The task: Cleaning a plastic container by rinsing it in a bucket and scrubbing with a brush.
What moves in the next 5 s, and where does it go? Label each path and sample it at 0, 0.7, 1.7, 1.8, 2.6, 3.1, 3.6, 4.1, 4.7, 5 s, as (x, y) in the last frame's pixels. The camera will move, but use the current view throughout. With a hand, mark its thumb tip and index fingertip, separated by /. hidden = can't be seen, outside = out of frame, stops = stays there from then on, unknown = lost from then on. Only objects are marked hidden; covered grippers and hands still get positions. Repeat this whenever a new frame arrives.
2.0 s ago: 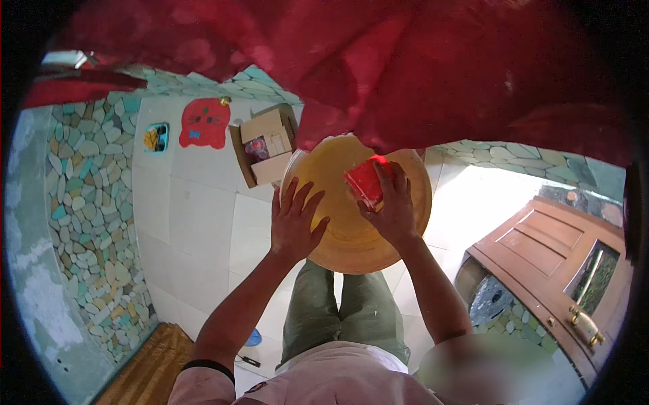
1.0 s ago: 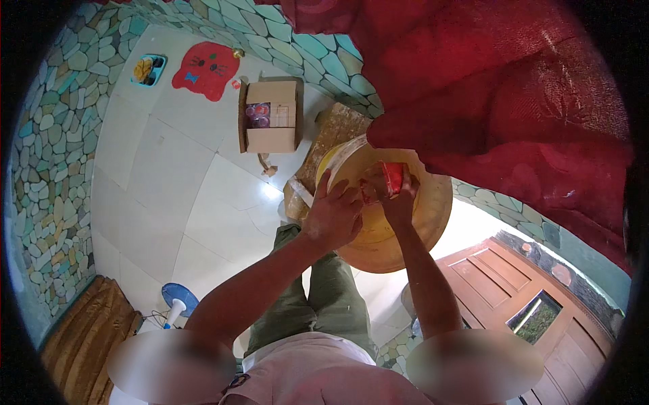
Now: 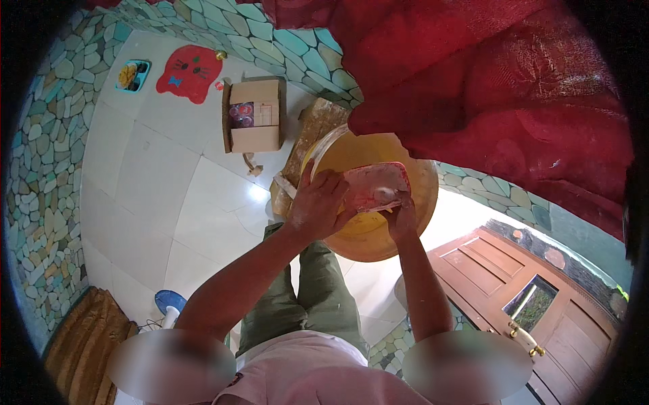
red rectangular plastic container: (374, 187) (374, 190) (376, 183) (376, 183) (374, 177) (376, 177) (371, 176) (372, 177) (371, 172) (371, 171)
left hand: (353, 206)/(346, 185) (347, 177)/(355, 166) (357, 180)/(351, 166) (358, 181)/(351, 165) (370, 195)/(354, 163) (371, 192)/(353, 162) (362, 188)/(351, 163) (359, 186)/(347, 164) (359, 181)/(344, 159) (363, 190)/(347, 161)
right hand: (399, 191)/(394, 185) (372, 215)/(385, 175) (397, 200)/(417, 174) (389, 203)/(406, 177) (367, 191)/(374, 169) (355, 201)/(361, 182) (359, 192)/(371, 171) (366, 210)/(366, 179) (368, 215)/(361, 181) (362, 199)/(373, 171)

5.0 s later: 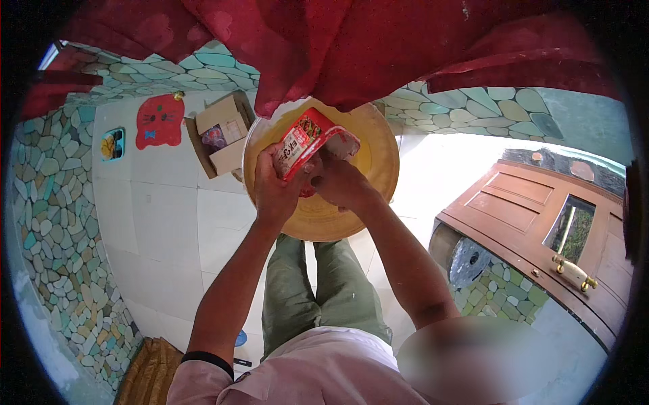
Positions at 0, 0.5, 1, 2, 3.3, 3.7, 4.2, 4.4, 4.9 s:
red rectangular plastic container: (313, 145) (311, 150) (302, 147) (302, 155) (314, 174) (314, 175) (310, 178) (317, 174) (306, 151)
left hand: (310, 167)/(283, 146) (306, 171)/(279, 152) (303, 169)/(266, 139) (305, 212)/(299, 182) (313, 214)/(307, 194) stops
right hand: (314, 177)/(320, 144) (306, 197)/(302, 177) (328, 182)/(318, 161) (303, 142)/(306, 138) (313, 173)/(323, 163) (320, 164)/(327, 158) (299, 169)/(300, 169) (298, 167)/(303, 175) (302, 176)/(325, 137)

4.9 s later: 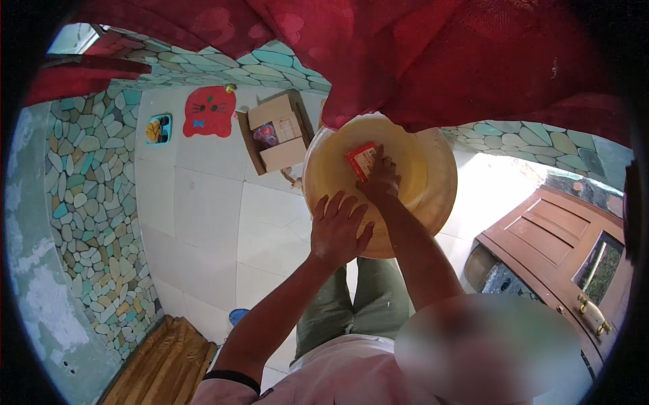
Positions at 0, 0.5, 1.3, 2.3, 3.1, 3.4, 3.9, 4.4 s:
red rectangular plastic container: (364, 161) (373, 154) (388, 169) (380, 154) (391, 154) (380, 155) (386, 158) (379, 149)
left hand: (369, 225)/(365, 207) (374, 219)/(367, 202) (360, 156)/(364, 141) (361, 179)/(346, 135) (381, 187)/(356, 135) (375, 185)/(345, 134) (377, 195)/(345, 136) (368, 192)/(332, 127)
right hand: (358, 185)/(385, 149) (374, 182)/(395, 144) (403, 177)/(408, 148) (357, 212)/(360, 205) (361, 212)/(368, 204) (369, 219)/(368, 187) (364, 220)/(352, 198) (360, 225)/(346, 201)

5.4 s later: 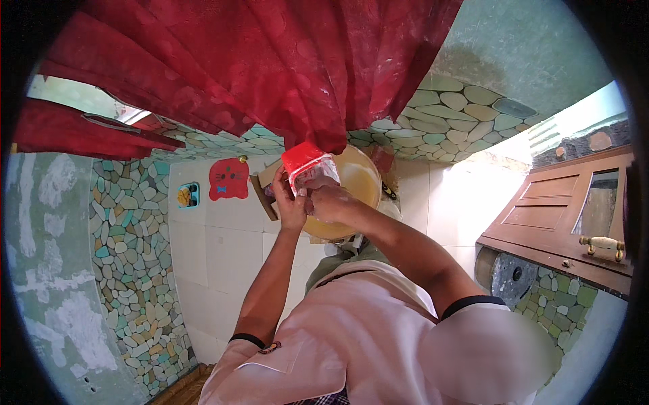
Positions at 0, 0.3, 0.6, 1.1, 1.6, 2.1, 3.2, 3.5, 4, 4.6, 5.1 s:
red rectangular plastic container: (309, 169) (310, 175) (323, 189) (324, 179) (321, 188) (313, 195) (325, 205) (329, 197) (333, 202) (302, 194) (298, 192)
scraper with black and yellow handle: (388, 190) (388, 190) (388, 190) hidden hidden hidden (388, 187) (425, 185) (371, 161) (316, 200) (303, 202)
left hand: (307, 187)/(283, 164) (317, 191)/(291, 173) (330, 207)/(311, 183) (329, 196)/(312, 176) (304, 188)/(315, 185) (294, 194)/(311, 187) (293, 193)/(316, 186) (294, 189)/(321, 181) (302, 189)/(329, 178) (258, 180)/(289, 159) (259, 179)/(282, 159)
right hand: (310, 207)/(311, 200) (329, 213)/(322, 200) (360, 209)/(352, 192) (369, 201)/(363, 185) (353, 190)/(355, 187) (382, 168)/(380, 164) (390, 196)/(399, 189) (418, 199)/(424, 196) (372, 196)/(373, 179) (343, 237)/(332, 199) (320, 241)/(314, 199)

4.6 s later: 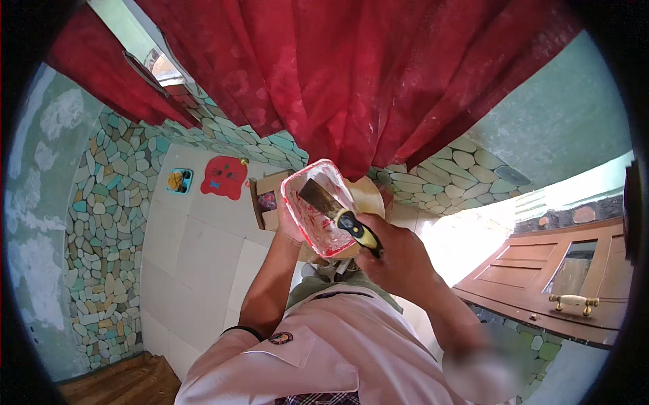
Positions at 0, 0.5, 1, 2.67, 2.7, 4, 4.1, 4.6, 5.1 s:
red rectangular plastic container: (320, 208) (317, 205) (321, 208) (309, 184) (309, 184) (307, 187) (308, 188) hidden hidden
scraper with black and yellow handle: (340, 215) (332, 215) (331, 214) (317, 197) (317, 197) (322, 204) (322, 204) (325, 196) (315, 199)
left hand: (282, 183)/(316, 172) (284, 182)/(310, 170) (276, 186)/(310, 170) (256, 171)/(287, 152) (256, 171)/(287, 152) (263, 170)/(292, 146) (266, 170)/(293, 149) unknown
right hand: (367, 251)/(364, 216) (347, 250)/(349, 212) (344, 245)/(350, 217) (346, 222)/(333, 193) (346, 221)/(333, 193) (350, 243)/(342, 206) (349, 239)/(343, 203) (341, 231)/(343, 195) (325, 234)/(331, 208)

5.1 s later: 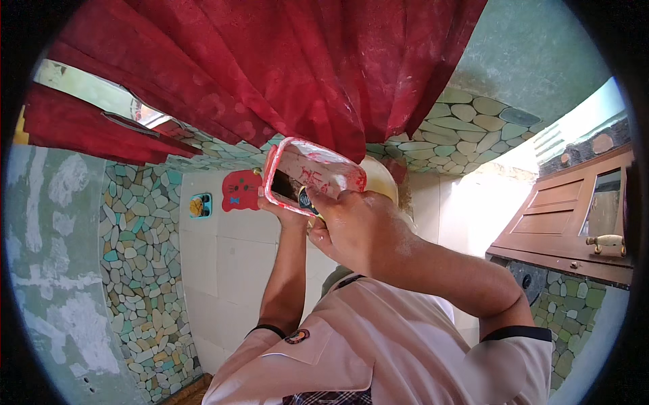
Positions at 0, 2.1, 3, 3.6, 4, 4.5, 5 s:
scraper with black and yellow handle: (303, 196) (325, 195) (329, 196) (327, 189) (326, 191) (325, 190) (309, 189)
right hand: (320, 229)/(323, 201) (356, 223)/(345, 188) (357, 216)/(344, 190) (359, 214)/(347, 181) (363, 211)/(345, 182) (354, 207)/(341, 178) (339, 216)/(329, 183)

